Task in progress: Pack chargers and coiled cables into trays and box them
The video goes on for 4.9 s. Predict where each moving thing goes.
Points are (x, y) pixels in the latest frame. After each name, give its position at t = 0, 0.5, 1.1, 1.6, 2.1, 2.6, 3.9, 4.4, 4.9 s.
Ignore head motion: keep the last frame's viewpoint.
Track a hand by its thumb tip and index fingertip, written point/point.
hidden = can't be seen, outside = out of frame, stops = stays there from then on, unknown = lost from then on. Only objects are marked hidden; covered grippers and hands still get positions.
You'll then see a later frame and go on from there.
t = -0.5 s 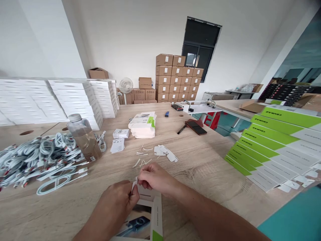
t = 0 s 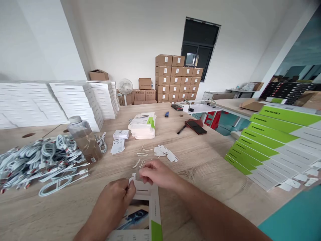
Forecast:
white and green charger box: (136, 216) (136, 216) (136, 216) (136, 216) (106, 225) (109, 223) (112, 223) (114, 220) (119, 197)
white adhesive hang tab: (132, 181) (135, 184) (131, 175) (136, 163) (127, 177) (126, 176) (128, 176) (133, 174) (134, 156)
left hand: (133, 180)/(127, 198) (135, 184)/(132, 197) (132, 171)/(133, 187) (136, 176)/(135, 174) (121, 183)/(122, 177) (120, 186)/(127, 171) (130, 181)/(133, 176) (122, 177)/(130, 165) (104, 173)/(137, 171)
right hand: (142, 172)/(142, 178) (140, 177)/(139, 182) (154, 158)/(150, 158) (141, 166)/(137, 167) (140, 174)/(135, 180) (138, 175)/(132, 180) (142, 175)/(135, 169) (141, 175)/(140, 167) (140, 170)/(141, 163)

